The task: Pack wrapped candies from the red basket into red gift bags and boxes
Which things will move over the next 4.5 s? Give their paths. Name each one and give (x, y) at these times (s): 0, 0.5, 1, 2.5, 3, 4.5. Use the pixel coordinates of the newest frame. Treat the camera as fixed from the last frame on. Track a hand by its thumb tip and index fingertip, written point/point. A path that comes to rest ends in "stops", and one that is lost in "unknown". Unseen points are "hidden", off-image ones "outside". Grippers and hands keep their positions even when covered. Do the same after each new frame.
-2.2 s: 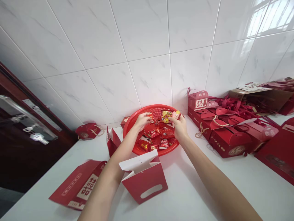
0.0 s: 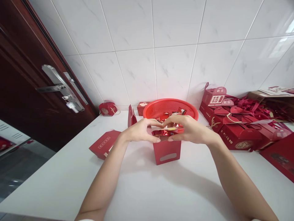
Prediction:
yellow and red snack packet: (165, 131) (166, 129) hidden (161, 136) hidden hidden
left hand: (160, 141)/(166, 129) (161, 139)/(166, 132) (162, 138)/(168, 131) (162, 136)/(170, 130) (164, 135)/(171, 132) (162, 128)/(168, 127)
right hand: (168, 137)/(164, 130) (165, 131)/(171, 135) unknown

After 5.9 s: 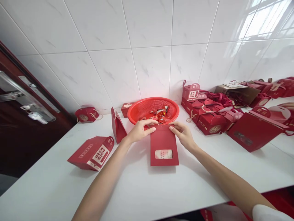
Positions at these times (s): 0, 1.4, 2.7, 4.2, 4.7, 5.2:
red gift bag with window: (164, 146) (226, 138) stops
red gift box with white label: (92, 153) (92, 153) (163, 144) (162, 149) (157, 145) (157, 145)
left hand: (157, 129)/(158, 127) (139, 121)/(139, 122) (163, 167)/(164, 135) (149, 158)/(155, 131) (161, 128)/(166, 116) (153, 109)/(156, 108)
right hand: (170, 128)/(167, 126) (211, 132)/(211, 130) (172, 138)/(173, 135) (180, 135)/(176, 136) (164, 104)/(162, 103) (162, 108)/(162, 107)

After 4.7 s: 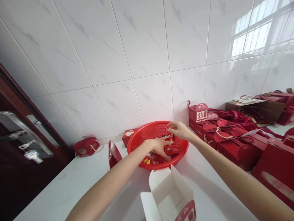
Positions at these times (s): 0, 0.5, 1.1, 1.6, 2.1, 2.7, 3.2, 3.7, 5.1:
red and white candy packet: hidden (157, 145) (158, 144) (160, 125) (166, 125) (167, 125) (166, 126) (169, 124) (169, 124)
left hand: (169, 164)/(173, 143) (158, 135)/(161, 133) (161, 150)/(159, 143) (167, 128)/(163, 127) (168, 126)/(167, 128) (161, 164)/(159, 157) (159, 169)/(161, 162) unknown

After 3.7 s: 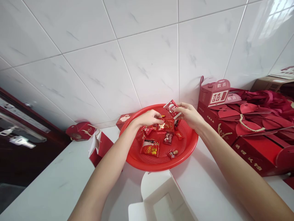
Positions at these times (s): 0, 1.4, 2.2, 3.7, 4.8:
red and white candy packet: (172, 109) (172, 110) (172, 108) (173, 108) (183, 113)
small dark red candy packet: (168, 138) (168, 136) (164, 116) (169, 120) (165, 163)
right hand: (170, 109)/(174, 109) (169, 111)/(171, 109) (170, 109)/(173, 109) (171, 109)/(174, 109) (182, 122)/(179, 117)

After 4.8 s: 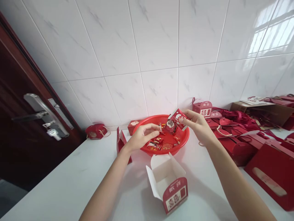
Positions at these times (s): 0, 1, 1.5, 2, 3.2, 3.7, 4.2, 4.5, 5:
red gift box with white label: (168, 183) (168, 183) (168, 183) (168, 183) (171, 187) (172, 185) (174, 192) (177, 195) (190, 185)
red and white candy packet: (179, 118) (169, 184) (169, 184) (169, 184) (169, 184) hidden hidden hidden hidden
left hand: (160, 132)/(161, 130) (156, 168)/(158, 164) unknown
right hand: (177, 118)/(176, 118) (175, 152)/(169, 149) (197, 137)/(191, 136) (203, 138)/(195, 135) (187, 213)/(173, 185) (179, 197)/(176, 191) (184, 191)/(182, 189) (184, 182)/(183, 176) (182, 190)/(185, 168)

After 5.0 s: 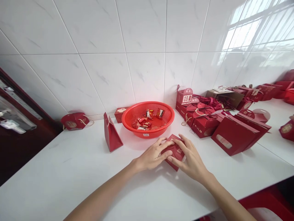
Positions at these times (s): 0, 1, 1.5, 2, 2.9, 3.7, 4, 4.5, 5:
red gift box with white label: (175, 152) (186, 97) (186, 98) (189, 100) stops
red gift bag with window: (112, 134) (112, 134) (112, 134) (112, 134) (110, 141) (147, 184) (157, 165) (155, 168) (149, 156)
left hand: (172, 152)/(174, 143) (168, 163)/(174, 160) (167, 163)/(174, 162) (170, 162)/(175, 161) (110, 125)/(111, 123) (129, 174)/(144, 169) (104, 178)/(115, 166) unknown
right hand: (169, 156)/(171, 141) (185, 97)/(188, 95) (184, 97)/(188, 95) unknown

